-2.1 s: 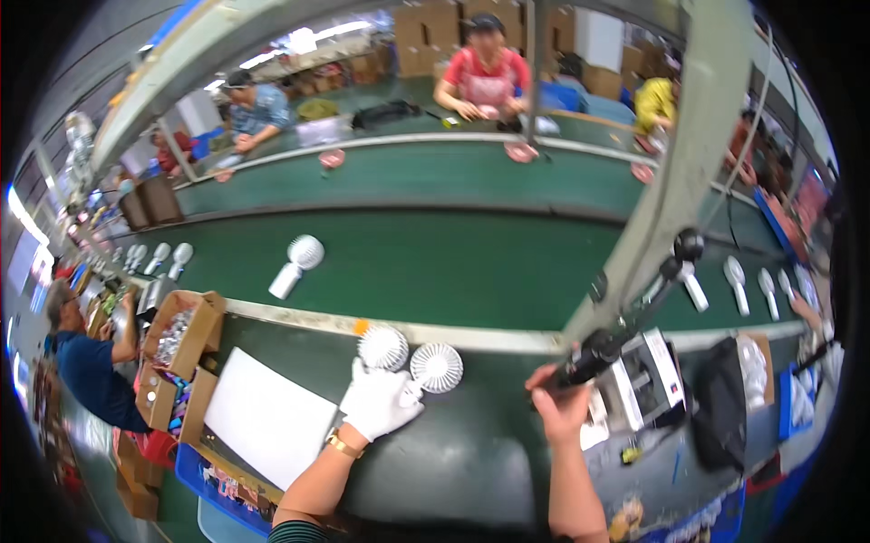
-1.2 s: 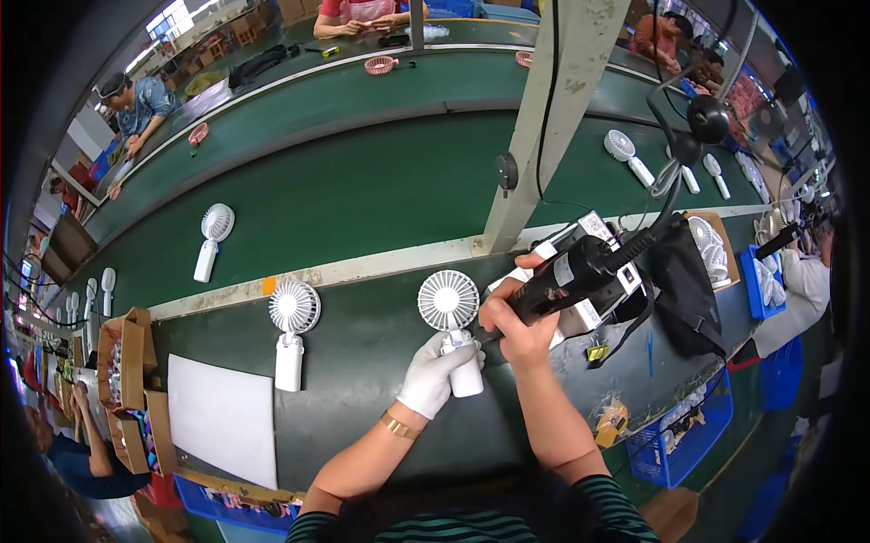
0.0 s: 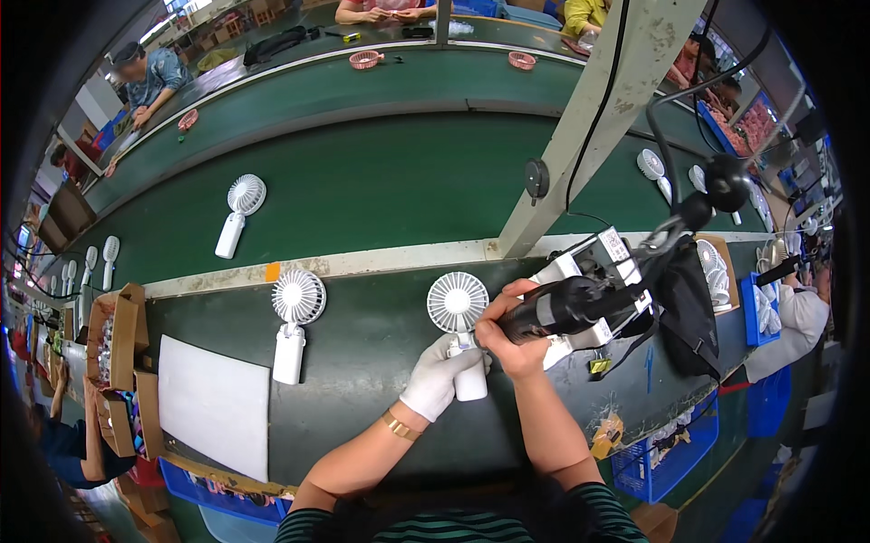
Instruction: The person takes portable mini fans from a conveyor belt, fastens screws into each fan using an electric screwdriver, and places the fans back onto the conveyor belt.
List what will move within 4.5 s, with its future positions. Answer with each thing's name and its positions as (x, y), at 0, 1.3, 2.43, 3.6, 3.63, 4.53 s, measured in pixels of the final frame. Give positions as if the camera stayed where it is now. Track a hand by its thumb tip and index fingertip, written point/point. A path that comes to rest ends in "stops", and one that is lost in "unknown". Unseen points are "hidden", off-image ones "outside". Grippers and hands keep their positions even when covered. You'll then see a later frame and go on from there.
black electric screwdriver: (555, 308) (488, 341) (522, 273) (554, 304) (555, 304) (529, 272)
white mini fan: (462, 330) (455, 323) (443, 310) (471, 311) (472, 311) (428, 253)
left hand: (475, 351)/(476, 342) (464, 349)/(466, 337) (470, 341)/(469, 337) (497, 363)/(489, 351) (498, 363)/(489, 351) (450, 301)/(440, 277)
right hand: (478, 327)/(507, 288) (446, 340)/(469, 316) (491, 297)/(535, 254) (489, 310)/(526, 272) (490, 309)/(527, 272) (479, 299)/(492, 280)

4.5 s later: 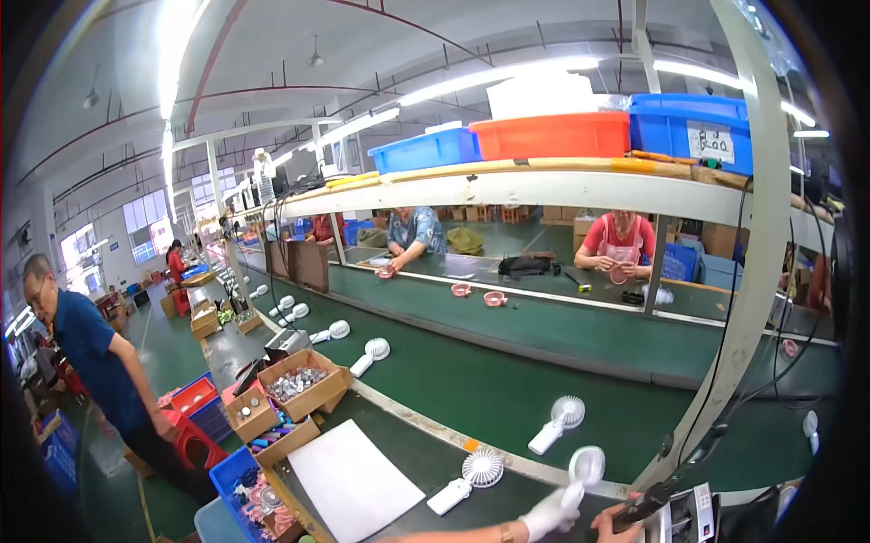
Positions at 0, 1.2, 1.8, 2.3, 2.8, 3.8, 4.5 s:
black electric screwdriver: (643, 506) (636, 519) (630, 516) (684, 517) (668, 517) (590, 532) (643, 519)
white mini fan: (580, 482) (693, 431) stops
white mini fan: (560, 422) (548, 473) (552, 482) (568, 498) (590, 517) (594, 517) (604, 512)
left hand: (581, 512)/(583, 496) (557, 528)/(558, 523) (557, 533)/(561, 527) (561, 539)/(561, 534) outside outside/(575, 541) outside
right hand: (602, 516)/(617, 506) (585, 527)/(602, 509) (580, 526)/(612, 501) (636, 524)/(688, 494) (624, 522)/(660, 500) (559, 536)/(584, 512) (607, 522)/(646, 499)

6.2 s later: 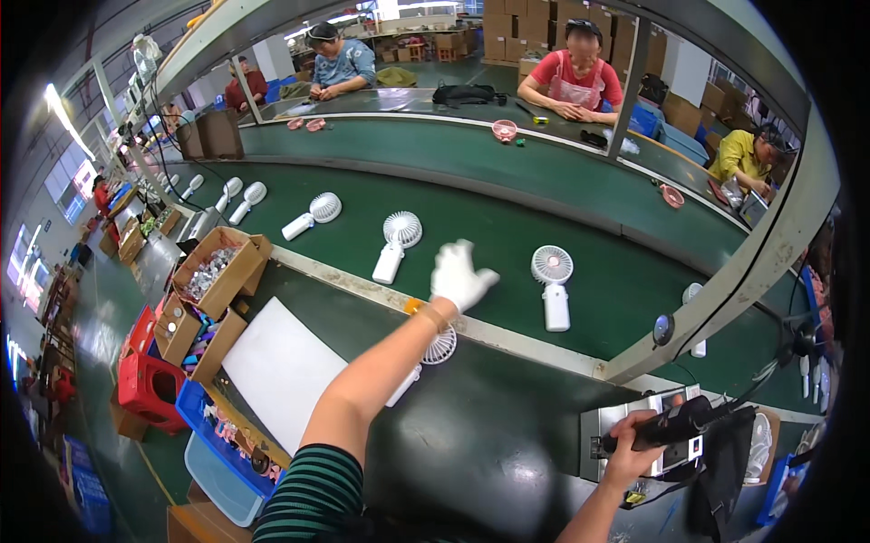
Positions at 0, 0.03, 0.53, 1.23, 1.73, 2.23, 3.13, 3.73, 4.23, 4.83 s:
black electric screwdriver: (666, 426) (664, 426) (664, 433) (653, 434) (590, 447) (666, 449) (640, 434) (628, 432) (671, 440) (670, 447)
white mini fan: (426, 356) (426, 356) (426, 356) (426, 356) (426, 356) (426, 356) (426, 356) (426, 356) (426, 356) (524, 396)
white mini fan: (397, 243) (397, 243) (427, 250) (556, 425) (553, 425) (551, 428) (562, 418) (565, 417) (656, 298) (656, 298)
left hand: (494, 294)/(478, 265) (464, 273)/(445, 250) (438, 257)/(419, 242) (555, 449)/(556, 443) (548, 446)/(553, 437) (561, 450)/(559, 444) (561, 468)/(556, 455) (563, 464)/(557, 451) (518, 361)/(500, 316) (527, 422)/(525, 408)
right hand: (624, 422)/(675, 398) (623, 422)/(674, 397) (630, 426)/(678, 403) (612, 438)/(636, 403) (547, 439)/(573, 417) (640, 431)/(659, 415) (598, 435)/(624, 403) (584, 427)/(608, 405) (625, 422)/(671, 404) (631, 425)/(661, 417)

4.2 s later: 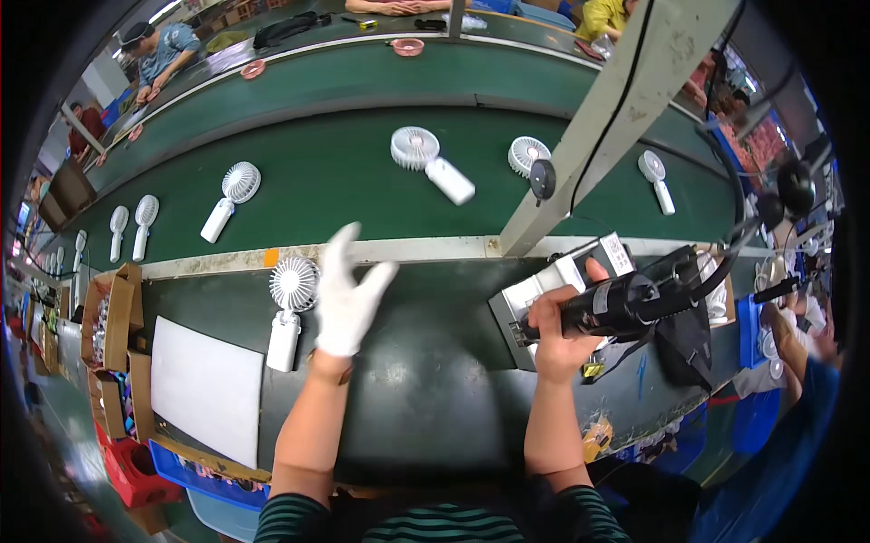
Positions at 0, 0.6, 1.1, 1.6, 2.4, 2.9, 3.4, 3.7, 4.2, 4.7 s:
black electric screwdriver: (605, 307) (607, 317) (579, 303) (431, 344) (588, 307) (551, 306) (587, 325) (591, 309) (611, 318) (607, 312)
white mini fan: (291, 307) (409, 308) (463, 326) (456, 312) (469, 318) (464, 315) (452, 327) (418, 166) stops
left hand: (389, 272)/(352, 231) (430, 334)/(422, 318) (477, 352)/(473, 343) (448, 353)/(446, 324) (487, 365)/(476, 339) (492, 362)/(478, 346) (480, 356)/(472, 337) (388, 204)/(340, 175) (160, 64)/(140, 58) (469, 111)/(460, 73)
right hand: (538, 301)/(589, 265) (546, 303)/(582, 283) (530, 312)/(547, 270) (431, 349)/(444, 310) (513, 313)/(549, 277) (490, 317)/(511, 282) (515, 319)/(559, 282) (532, 305)/(574, 274) (543, 311)/(589, 277) (552, 305)/(596, 271)

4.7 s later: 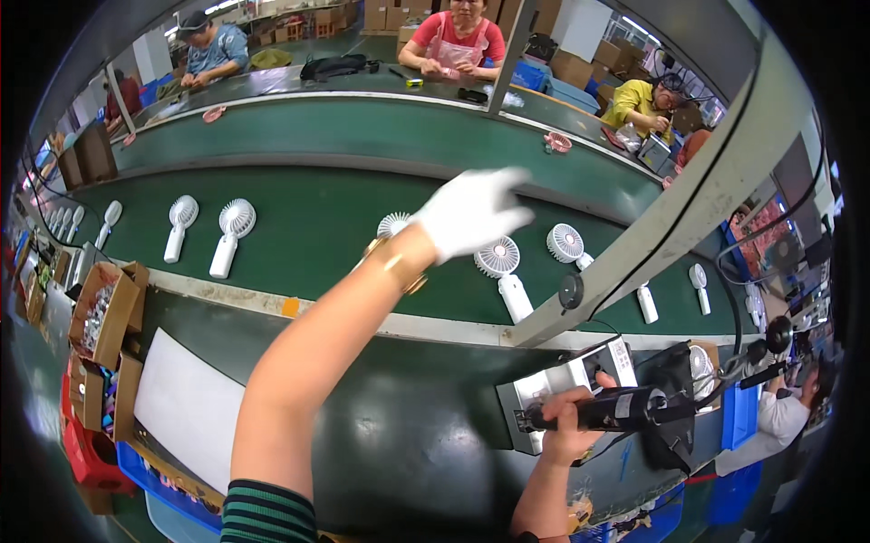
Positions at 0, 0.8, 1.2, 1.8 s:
black electric screwdriver: (609, 410) (598, 402) (589, 404) (581, 401)
white mini fan: (393, 231) (442, 345) (463, 416) (469, 408)
left hand: (520, 217)/(517, 174) (456, 378)/(449, 363) (473, 435)/(473, 426) (479, 430)/(477, 422)
right hand: (563, 402)/(604, 373) (553, 393)/(589, 374) (534, 405)/(563, 379) (531, 407)/(555, 375)

